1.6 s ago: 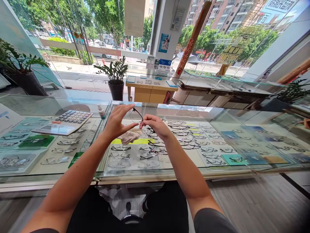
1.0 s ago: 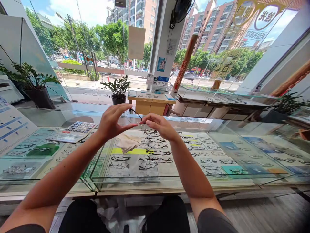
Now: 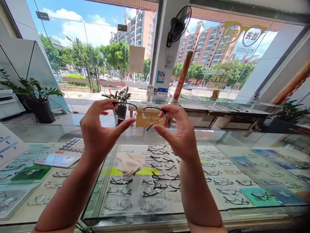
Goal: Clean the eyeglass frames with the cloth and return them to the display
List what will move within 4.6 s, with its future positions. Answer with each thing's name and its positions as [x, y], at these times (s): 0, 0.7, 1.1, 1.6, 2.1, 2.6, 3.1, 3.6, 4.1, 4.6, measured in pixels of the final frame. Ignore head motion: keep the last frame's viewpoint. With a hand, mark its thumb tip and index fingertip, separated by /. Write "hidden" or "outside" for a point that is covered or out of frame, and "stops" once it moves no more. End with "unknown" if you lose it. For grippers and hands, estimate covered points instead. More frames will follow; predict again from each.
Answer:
black half-rim eyeglasses: [139, 111] [141, 108] [139, 107] [140, 105] [139, 106] [140, 106] [143, 105] [142, 106] stops
left hand: [136, 120]/[117, 102] [135, 116]/[121, 101] [134, 113]/[120, 98] [131, 112]/[118, 98] [133, 112]/[118, 99] stops
right hand: [152, 126]/[160, 109] [154, 120]/[161, 104] [152, 116]/[159, 103] [153, 116]/[159, 100] [152, 115]/[156, 101] [152, 115]/[158, 102] [155, 115]/[164, 97] [155, 114]/[163, 97] [155, 115]/[157, 101] [154, 115]/[157, 103]

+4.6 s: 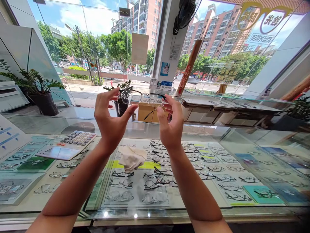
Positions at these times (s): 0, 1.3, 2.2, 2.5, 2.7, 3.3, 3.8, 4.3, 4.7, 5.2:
black half-rim eyeglasses: [144, 98] [146, 99] [142, 100] [145, 102] [146, 105] [144, 105] [146, 106] [147, 105] [145, 105] [150, 118]
left hand: [138, 105]/[120, 89] [139, 105]/[122, 92] [137, 109]/[115, 91] [139, 111]/[119, 92] [141, 114]/[120, 95] [141, 113]/[117, 92] [142, 114]/[120, 94] [145, 118]/[124, 95] [142, 114]/[120, 91] [148, 121]/[139, 98]
right hand: [159, 108]/[162, 95] [160, 108]/[165, 95] [158, 108]/[163, 92] [168, 104]/[166, 98] [172, 103]/[168, 100] [171, 103]/[168, 101] [172, 103]/[167, 98] [172, 103]/[168, 100] [169, 103]/[165, 101] [150, 115]/[149, 118]

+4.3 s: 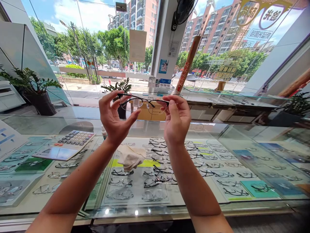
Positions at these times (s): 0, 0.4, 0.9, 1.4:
black half-rim eyeglasses: [144, 104] [143, 103] [148, 116] [147, 119]
left hand: [143, 116]/[120, 93] [140, 113]/[116, 89] [146, 119]/[137, 96] [145, 121]/[139, 97]
right hand: [170, 101]/[166, 97] [167, 101]/[163, 99] [148, 113]/[147, 117] [149, 118]/[149, 121]

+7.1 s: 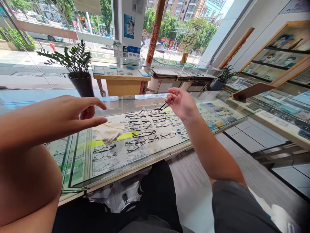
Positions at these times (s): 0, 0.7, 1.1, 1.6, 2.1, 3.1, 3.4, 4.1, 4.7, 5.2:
black half-rim eyeglasses: [164, 106] [109, 86] [107, 84] [106, 83] [110, 82] [118, 77] [121, 70] [128, 61] [135, 61] [121, 70]
small spray bottle: hidden hidden hidden hidden hidden hidden [54, 108] [54, 108] [54, 108] [61, 116]
right hand: [170, 88]/[172, 90] [125, 52]/[119, 76] [132, 54]/[126, 80] [108, 84]/[110, 88] [114, 83]/[118, 88] [122, 77]/[127, 82] [124, 70]/[128, 77] [130, 60]/[127, 68] [136, 55]/[128, 63] [120, 72]/[127, 80]

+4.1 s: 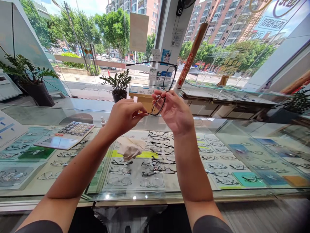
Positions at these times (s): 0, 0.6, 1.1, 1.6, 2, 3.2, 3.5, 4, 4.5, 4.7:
black half-rim eyeglasses: [162, 89] [169, 91] [155, 97] [143, 123] [131, 131] [139, 125] [138, 125] [140, 125] stops
beige cleaning cloth: [130, 149] [130, 149] [130, 149] [130, 149] [130, 149] [130, 149] [130, 149] [130, 149] [136, 150] [132, 146]
small spray bottle: [103, 122] [103, 122] [101, 125] [105, 133] [115, 134] [98, 120] [98, 123] [98, 124] stops
left hand: [147, 113]/[144, 114] [109, 106]/[104, 100] [111, 126]/[105, 124] [110, 114]/[116, 129] [122, 122]/[120, 136] [105, 121]/[102, 118] [104, 127]/[100, 122] [106, 121]/[98, 111] [137, 154]/[136, 151] [131, 143]/[132, 141]
right hand: [166, 90]/[161, 95] [172, 87]/[163, 92] [154, 100]/[158, 105] [138, 124]/[142, 127] [129, 132]/[132, 134] [138, 125]/[140, 127] [139, 125]/[141, 127] stops

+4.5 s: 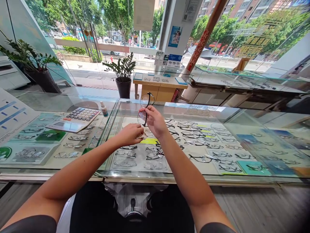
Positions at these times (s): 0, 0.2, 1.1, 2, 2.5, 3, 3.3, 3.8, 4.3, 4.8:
beige cleaning cloth: [140, 135] [136, 131] [123, 135] [115, 115] [117, 119] [126, 121] [128, 122] [126, 123] [125, 114] [132, 124]
left hand: [141, 140]/[141, 137] [135, 129]/[137, 127] [127, 135]/[125, 132] [110, 98]/[109, 100] [120, 104]/[120, 102] [131, 112]/[131, 111] [133, 114]/[134, 115] [133, 112]/[129, 112] [117, 100]/[112, 104] [137, 116]/[131, 117]

